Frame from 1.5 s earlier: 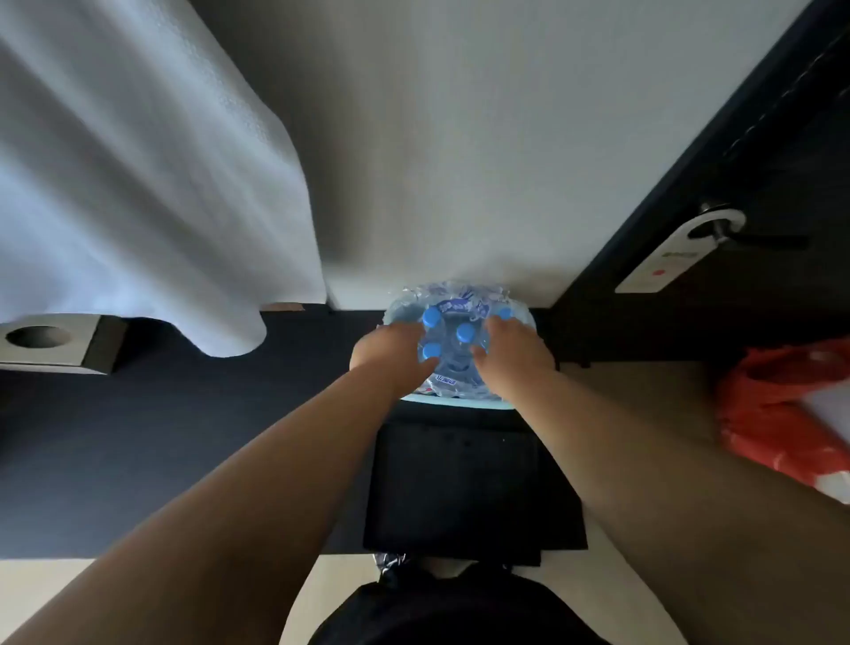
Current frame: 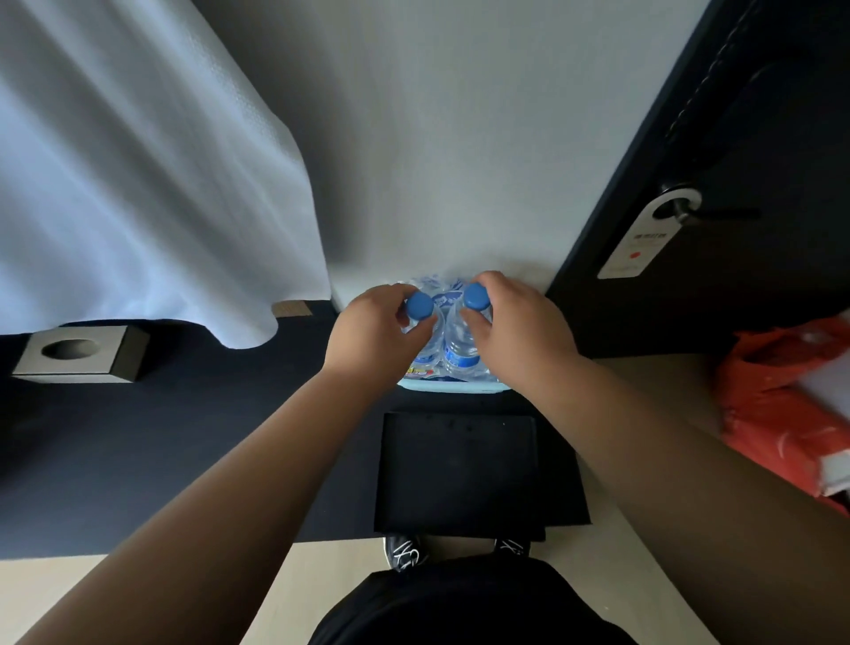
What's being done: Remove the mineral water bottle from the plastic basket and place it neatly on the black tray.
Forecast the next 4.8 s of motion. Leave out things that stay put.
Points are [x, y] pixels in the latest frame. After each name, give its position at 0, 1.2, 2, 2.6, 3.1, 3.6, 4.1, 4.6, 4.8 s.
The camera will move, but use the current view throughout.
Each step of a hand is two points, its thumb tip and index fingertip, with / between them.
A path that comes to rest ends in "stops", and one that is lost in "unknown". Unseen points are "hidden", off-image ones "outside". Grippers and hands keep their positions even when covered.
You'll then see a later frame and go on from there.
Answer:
blue-capped water bottle: [424, 340] [398, 463] [394, 461] [400, 457] stops
blue-capped water bottle: [465, 335] [429, 464] [425, 459] [434, 462] stops
blue-capped water bottle: [426, 324] [426, 324] [426, 324] [426, 324] [426, 324] [430, 331] [436, 332] [438, 322] [444, 354]
blue-capped water bottle: hidden [481, 351] [481, 351] [481, 351] [481, 351] [478, 354] [485, 342] [491, 331] [497, 352]
left hand: [426, 318]/[420, 307] [414, 415]/[396, 421] [398, 409]/[386, 416] [402, 387]/[391, 387] [424, 312]/[418, 297] [427, 316]/[429, 311] [434, 313]/[432, 305] [441, 289]/[424, 281] [448, 309]/[425, 306]
right hand: [468, 305]/[478, 286] [430, 422]/[441, 423] [427, 412]/[441, 431] [451, 392]/[462, 396] [477, 332]/[489, 317] [474, 340]/[486, 325] [485, 326]/[493, 317] [489, 307]/[500, 301] [497, 326]/[508, 321]

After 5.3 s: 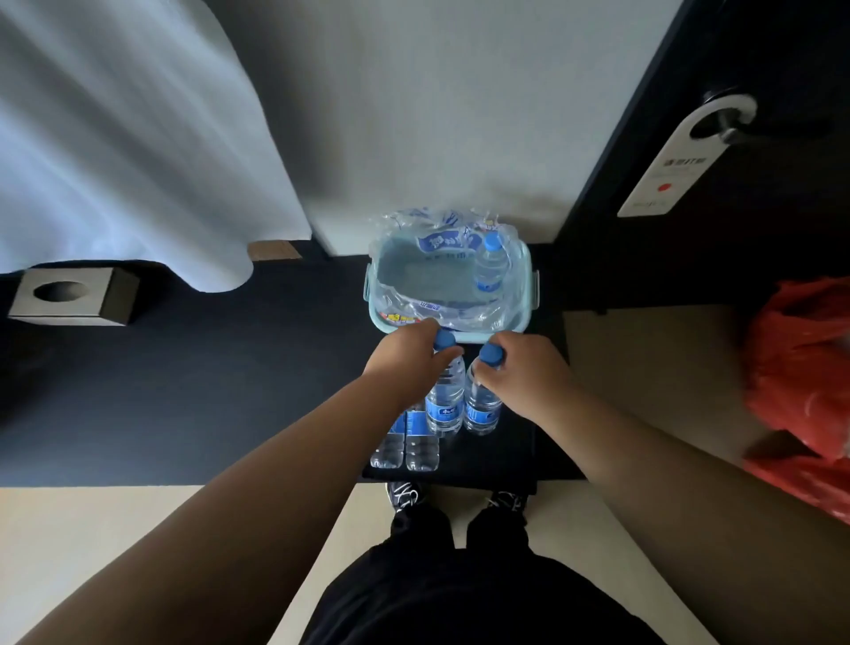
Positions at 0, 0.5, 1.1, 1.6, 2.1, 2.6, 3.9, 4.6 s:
black tray: [458, 436] [458, 436] [458, 436] [458, 436] [458, 436] [451, 423] [451, 425] [430, 341]
blue-capped water bottle: [392, 428] [392, 428] [392, 428] [392, 428] [392, 428] [392, 428] [401, 414] [357, 319]
blue-capped water bottle: [421, 428] [421, 428] [421, 428] [421, 428] [421, 428] [421, 428] [437, 413] [407, 321]
blue-capped water bottle: [446, 388] [458, 424] [456, 428] [456, 423] [454, 422] [454, 422] [477, 424] [469, 329]
blue-capped water bottle: [485, 394] [494, 420] [490, 428] [491, 426] [490, 425] [490, 425] [516, 428] [528, 338]
left hand: [455, 345]/[432, 347] [472, 371]/[452, 374] [466, 365]/[445, 376] [443, 398]/[435, 393] [380, 433]/[377, 427] [366, 413]/[360, 425] [359, 415]/[354, 428] [297, 328]/[295, 354]
right hand: [479, 365]/[495, 369] [486, 372]/[497, 379] [484, 364]/[494, 385] [491, 404]/[505, 395] [513, 438]/[528, 434] [515, 422]/[539, 424] [545, 419]/[549, 429] [563, 311]/[572, 312]

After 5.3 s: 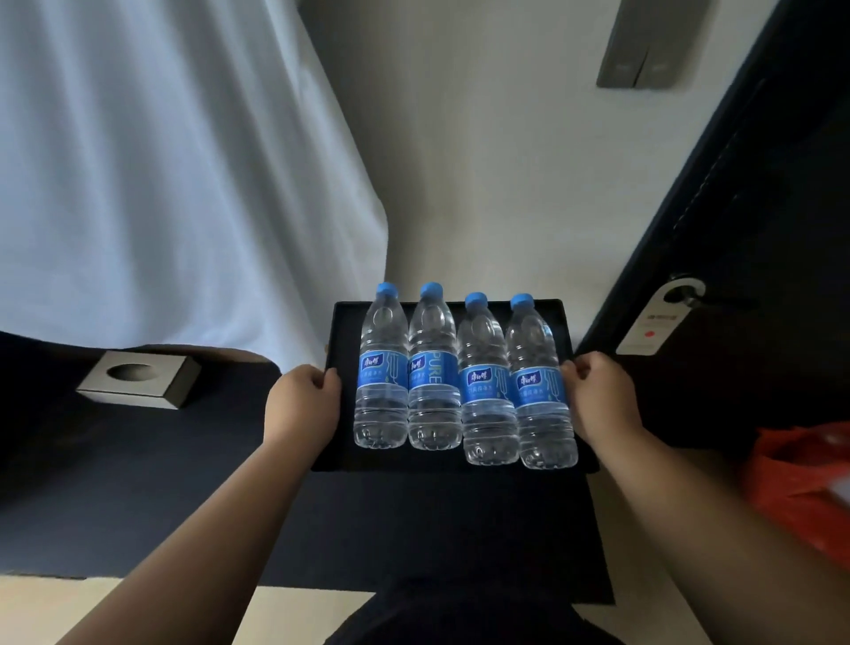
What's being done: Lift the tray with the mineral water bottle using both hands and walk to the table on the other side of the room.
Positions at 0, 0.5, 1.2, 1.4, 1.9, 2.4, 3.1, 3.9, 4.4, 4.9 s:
black tray: [452, 387] [420, 453] [206, 642] outside outside outside outside outside outside outside
blue-capped water bottle: [382, 367] [339, 458] outside outside outside outside outside outside outside outside
blue-capped water bottle: [433, 367] [394, 440] [171, 636] outside outside outside outside outside outside outside
blue-capped water bottle: [485, 380] [450, 435] [240, 589] outside outside outside outside outside outside outside
blue-capped water bottle: [538, 383] [502, 420] [288, 545] [179, 630] outside outside outside outside outside outside
left hand: [327, 370]/[326, 398] [281, 487]/[285, 522] outside outside outside outside outside outside outside outside
right hand: [565, 360]/[567, 367] [513, 385]/[522, 396] [307, 468]/[321, 474] [214, 528]/[232, 533] outside outside outside outside outside outside

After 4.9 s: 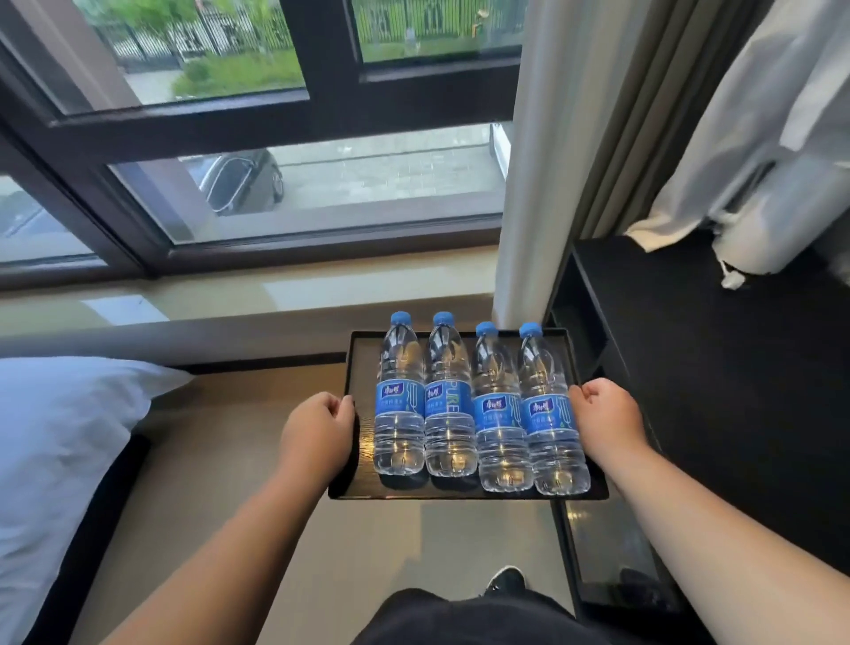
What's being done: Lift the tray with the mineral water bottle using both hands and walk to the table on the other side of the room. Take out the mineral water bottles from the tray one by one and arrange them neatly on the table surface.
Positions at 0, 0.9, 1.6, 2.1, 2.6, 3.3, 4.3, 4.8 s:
black tray: [464, 415] [637, 232] [750, 252] [797, 307] [774, 310] [801, 256] stops
blue-capped water bottle: [400, 395] [575, 264] [701, 298] [714, 327] [702, 334] [712, 322] [694, 341] [702, 319]
blue-capped water bottle: [449, 395] [614, 275] [725, 325] [741, 356] [727, 362] [732, 352] [726, 360] [728, 339]
blue-capped water bottle: [498, 408] [665, 241] [767, 287] [810, 337] [785, 342] [821, 298] stops
blue-capped water bottle: [549, 411] [706, 236] [798, 300] outside [820, 359] outside stops
left hand: [345, 397]/[346, 421] [542, 242]/[531, 256] [676, 270]/[656, 272] [690, 295]/[672, 296] [681, 304]/[671, 304] [740, 288]/[723, 287] [789, 332]/[767, 320] [796, 303]/[776, 301]
right hand: [575, 390]/[577, 411] [721, 326]/[715, 341] [808, 442]/[786, 447] [827, 474]/[810, 486] [802, 475]/[796, 483] outside [792, 337]/[788, 351] [793, 308]/[799, 328]

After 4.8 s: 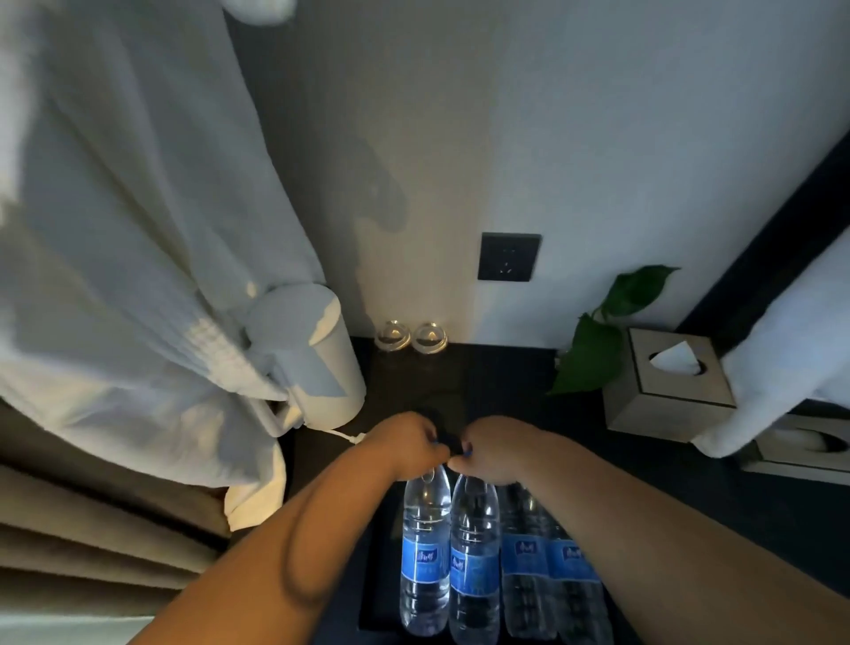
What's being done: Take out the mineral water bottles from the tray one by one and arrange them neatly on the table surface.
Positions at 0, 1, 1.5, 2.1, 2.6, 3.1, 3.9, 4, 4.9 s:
blue-capped water bottle: [426, 545] [449, 367] [480, 329] [481, 328] [483, 320] stops
blue-capped water bottle: [474, 556] [497, 385] [515, 334] [511, 329] [523, 324] stops
blue-capped water bottle: [526, 556] [526, 556] [526, 556] [526, 556] [526, 556] [540, 544] [540, 552] [540, 547] [489, 386]
blue-capped water bottle: [572, 563] [572, 563] [572, 563] [572, 563] [572, 563] [582, 549] [591, 553] [593, 546] [537, 392]
left hand: [445, 452]/[432, 459] [467, 318]/[450, 308] [490, 293]/[477, 286] [492, 310]/[475, 289] [496, 389]/[480, 368] [529, 465]/[500, 473] [531, 449]/[502, 457] [534, 445]/[504, 454] [503, 341]/[488, 327]
right hand: [452, 461]/[476, 471] [501, 338]/[492, 325] [520, 310]/[506, 298] [518, 317]/[506, 287] [525, 395]/[520, 379] [543, 464]/[562, 458] [539, 453]/[568, 454] [539, 446]/[568, 448] [526, 350]/[528, 332]

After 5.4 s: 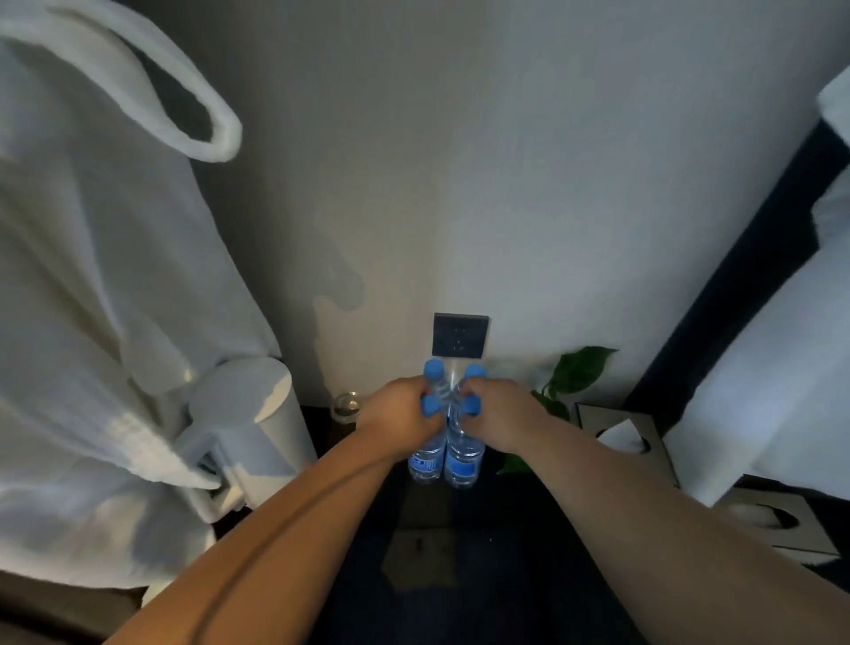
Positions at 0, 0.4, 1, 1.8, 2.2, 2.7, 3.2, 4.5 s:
left hand: [441, 412]/[431, 409] [436, 409]/[432, 398] [437, 412]/[427, 386] [437, 390]/[425, 360] [432, 372]/[431, 358] [442, 372]/[431, 363] [434, 373]/[439, 363] [445, 362]/[440, 352]
right hand: [462, 420]/[459, 396] [461, 419]/[465, 405] [466, 415]/[479, 383] [482, 398]/[497, 365] [475, 382]/[486, 365] [477, 372]/[469, 357] [475, 369]/[482, 356] [472, 367]/[480, 369]

